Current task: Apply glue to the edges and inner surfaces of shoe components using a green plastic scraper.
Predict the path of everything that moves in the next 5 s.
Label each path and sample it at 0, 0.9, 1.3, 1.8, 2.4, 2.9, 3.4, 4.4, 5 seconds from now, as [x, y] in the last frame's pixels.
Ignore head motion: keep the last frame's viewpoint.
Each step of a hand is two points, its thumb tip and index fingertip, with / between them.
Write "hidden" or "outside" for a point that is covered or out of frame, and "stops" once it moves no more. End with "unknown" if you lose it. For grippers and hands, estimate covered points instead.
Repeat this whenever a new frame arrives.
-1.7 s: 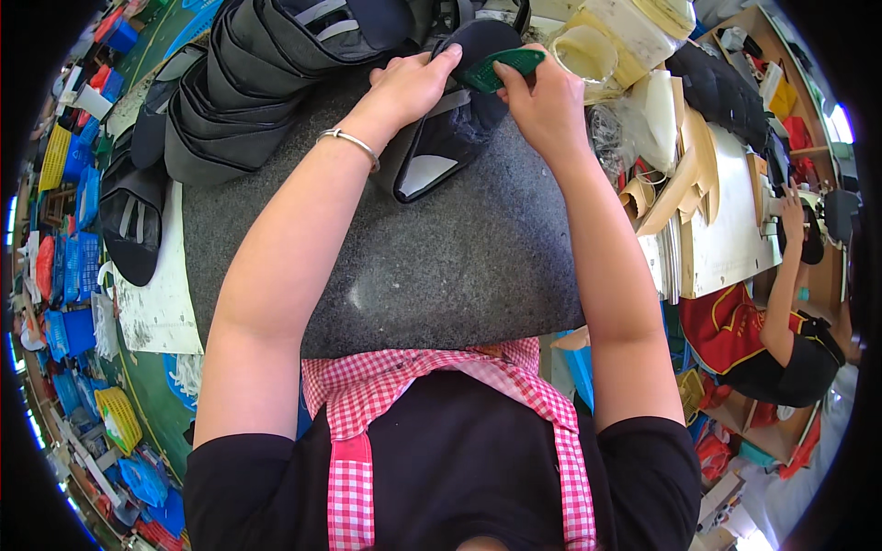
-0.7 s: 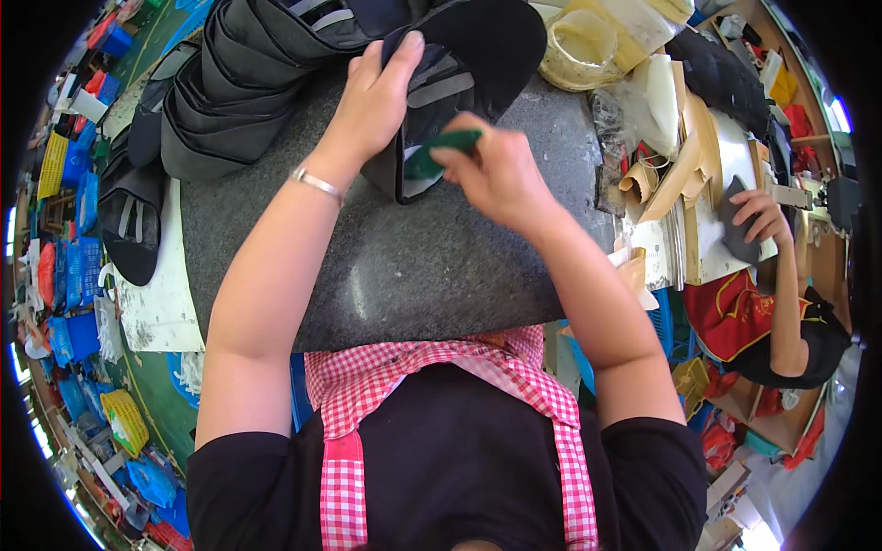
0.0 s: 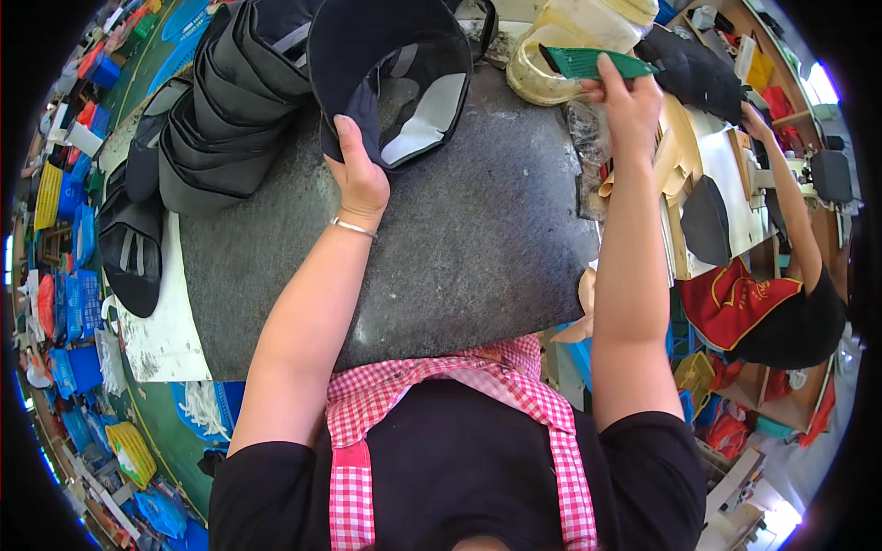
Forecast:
green plastic scraper: [595, 63] [529, 104] [449, 146] [428, 154] [577, 71] [585, 63] [456, 138] [451, 183] [575, 61]
black shoe upper: [390, 80] [428, 94] [416, 102] [387, 118] [349, 161] [392, 142] [380, 151] [378, 156] [110, 197]
left hand: [340, 112]/[334, 79] [411, 104]/[401, 88] [392, 126]/[382, 102] [374, 146]/[374, 131] [329, 208]/[320, 176] [361, 191]/[362, 180] [364, 211]/[360, 194] [365, 218]/[363, 208] [125, 210]/[117, 204]
right hand: [597, 57]/[597, 60] [546, 93]/[538, 95] [452, 149]/[461, 144] [432, 155]/[438, 145] [592, 67]/[584, 69] [589, 55]/[587, 61] [457, 132]/[462, 135] [446, 185]/[455, 185] [595, 59]/[590, 57]

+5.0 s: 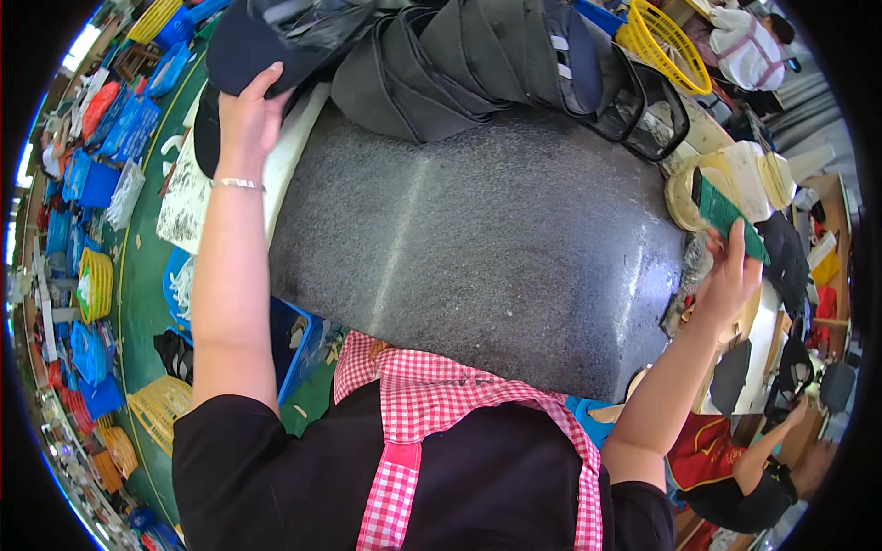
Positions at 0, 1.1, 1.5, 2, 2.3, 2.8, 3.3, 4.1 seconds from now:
green plastic scraper: [726, 216] [715, 207] [728, 215] [728, 215] [714, 203] [724, 213] [683, 251] [642, 231]
black shoe upper: [287, 34] [319, 42] stops
black shoe upper: [565, 58] [605, 78] [570, 64] [568, 173] [578, 190] [580, 228] [591, 186] [593, 193]
left hand: [280, 61]/[269, 50] [579, 73]/[607, 48] [545, 95]/[576, 21] [609, 133]/[605, 72] [570, 147]/[580, 126] [582, 232]/[588, 169] [633, 149]/[604, 162] [641, 161]/[609, 154]
right hand: [741, 225]/[736, 219] [725, 207]/[739, 219] [561, 86]/[566, 88] [613, 204]/[645, 186] [721, 204]/[724, 210] [733, 214]/[726, 213] [699, 248]/[692, 251] [644, 227]/[643, 231]

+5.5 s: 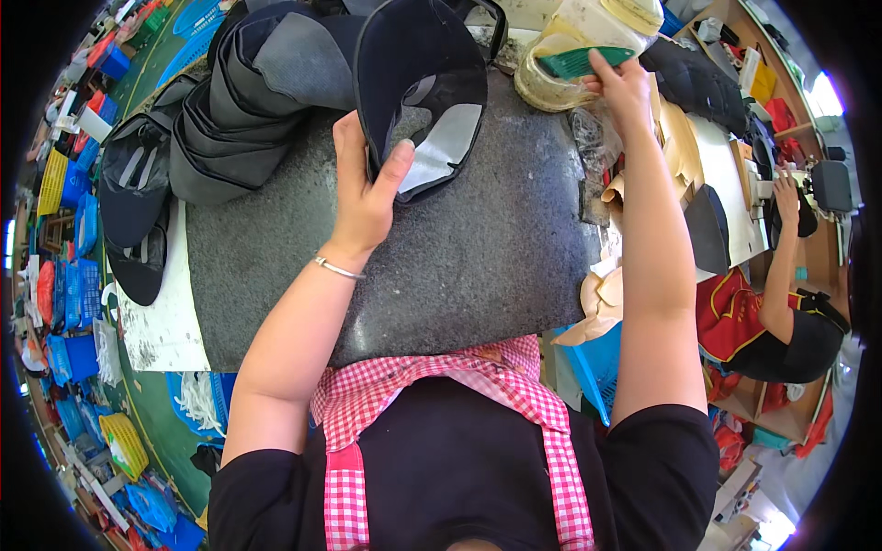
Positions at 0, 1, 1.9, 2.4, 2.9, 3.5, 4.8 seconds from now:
green plastic scraper: [583, 62] [447, 126] [604, 88] [587, 72] [451, 140] [406, 174] [598, 75]
black shoe upper: [418, 99] [401, 139] [374, 174] [388, 150] [381, 156] [354, 165] [139, 255]
left hand: [410, 148]/[389, 107] [383, 176]/[379, 141] [338, 221]/[334, 191] [365, 195]/[369, 191] [364, 204]/[362, 181] [343, 216]/[338, 198] [129, 280]/[91, 315]
right hand: [585, 58]/[589, 64] [452, 128]/[462, 125] [623, 85]/[610, 88] [596, 62]/[595, 72] [451, 138]/[460, 142] [412, 166]/[418, 170] [608, 74]/[609, 74]

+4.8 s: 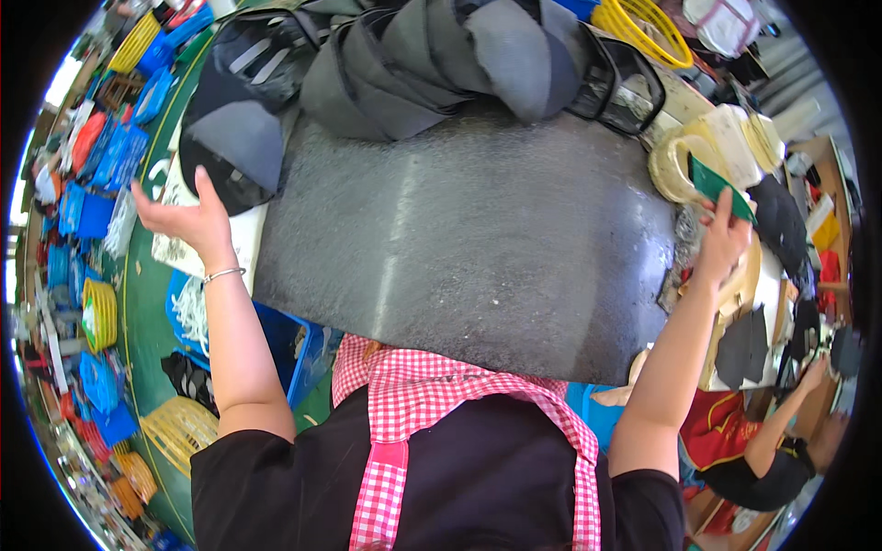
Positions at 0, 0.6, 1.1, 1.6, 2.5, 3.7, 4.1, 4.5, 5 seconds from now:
green plastic scraper: [718, 189] [699, 171] [702, 170] [700, 205] [602, 173] [731, 206] [698, 165] [660, 186] [605, 188]
black shoe upper: [524, 58] [521, 73] [545, 210] [585, 148] [555, 150] [593, 108] [610, 133] [609, 134] [596, 155]
left hand: [199, 165]/[138, 181] [525, 27]/outside [471, 222]/[536, 192] [600, 114]/[573, 134] [591, 106]/[536, 93] [538, 88]/[564, 69] [587, 158]/[582, 123] [581, 135]/[582, 123] [570, 165]/[565, 161]
right hand: [725, 191]/[723, 190] [703, 168]/[702, 172] [715, 168]/[709, 169] [717, 205]/[711, 209] [609, 170]/[614, 172] [746, 206]/[731, 204] [702, 163]/[702, 168] [679, 183]/[670, 185] [611, 186]/[613, 185]

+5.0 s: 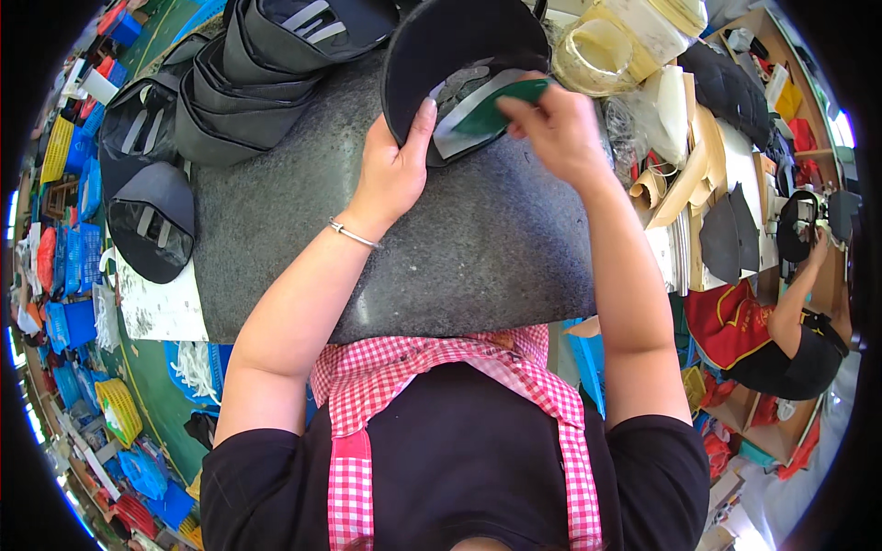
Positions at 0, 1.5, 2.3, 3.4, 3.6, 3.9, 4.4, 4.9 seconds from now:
green plastic scraper: [499, 107] [406, 171] [377, 160] [616, 58] [628, 60] [645, 62] [645, 61] [640, 46]
black shoe upper: [459, 76] [351, 133] [354, 130] [126, 148] stops
black shoe upper: [317, 25] [317, 25] [317, 25] [317, 25] [331, 7] [382, 51] [447, 159] [450, 120]
left hand: [433, 99]/[438, 97] [329, 185]/[321, 160] [334, 178]/[333, 155] [275, 30]/outside [295, 59]/[297, 36] [363, 99]/[360, 81] [441, 201]/[455, 124] [428, 71]/[420, 52]
right hand: [504, 103]/[508, 101] [413, 162]/[424, 163] [392, 162]/[382, 150] [620, 52]/[630, 56] [626, 54]/[629, 63] [656, 62]/[654, 63] [658, 62]/[654, 63] [656, 48]/[651, 49]

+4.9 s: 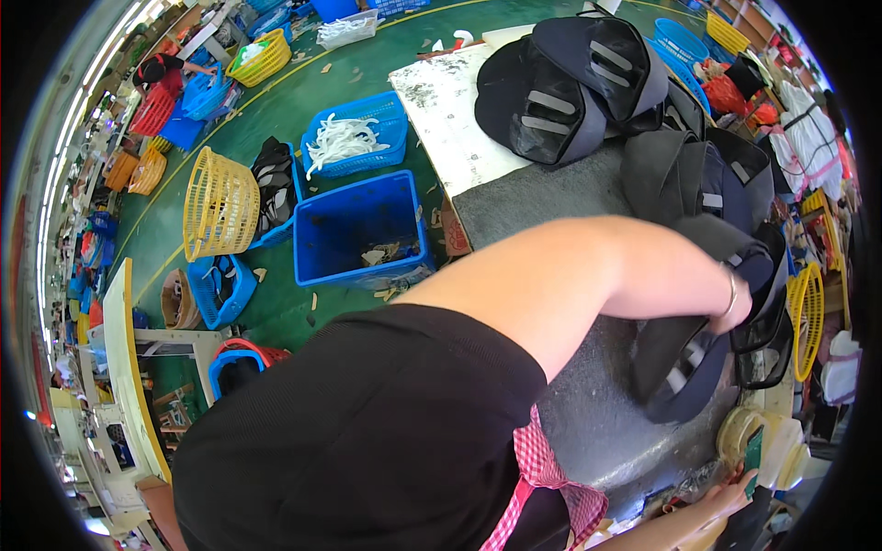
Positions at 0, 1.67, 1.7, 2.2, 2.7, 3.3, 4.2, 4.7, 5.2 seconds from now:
green plastic scraper: [752, 459] [723, 475] [720, 477] [733, 401] [723, 402] [693, 404] [744, 453] [722, 405] [723, 383]
black shoe upper: [682, 365] [718, 372] [715, 366] [701, 359] [699, 363] [717, 386] [742, 366] [726, 381] [725, 372]
left hand: [708, 331]/[717, 316] [752, 372]/[725, 354] [747, 375]/[723, 350] [749, 370]/[731, 338] [751, 374]/[731, 342] [736, 358]/[737, 348] [715, 362]/[736, 344] [705, 365]/[723, 354] [710, 360]/[714, 358]
right hand: [756, 470]/[753, 467] [726, 481]/[722, 479] [724, 482]/[721, 480] [734, 399]/[731, 405] [723, 404]/[720, 406] [689, 406]/[692, 409] [753, 457]/[748, 456] [727, 409]/[729, 409] [728, 387]/[731, 386]

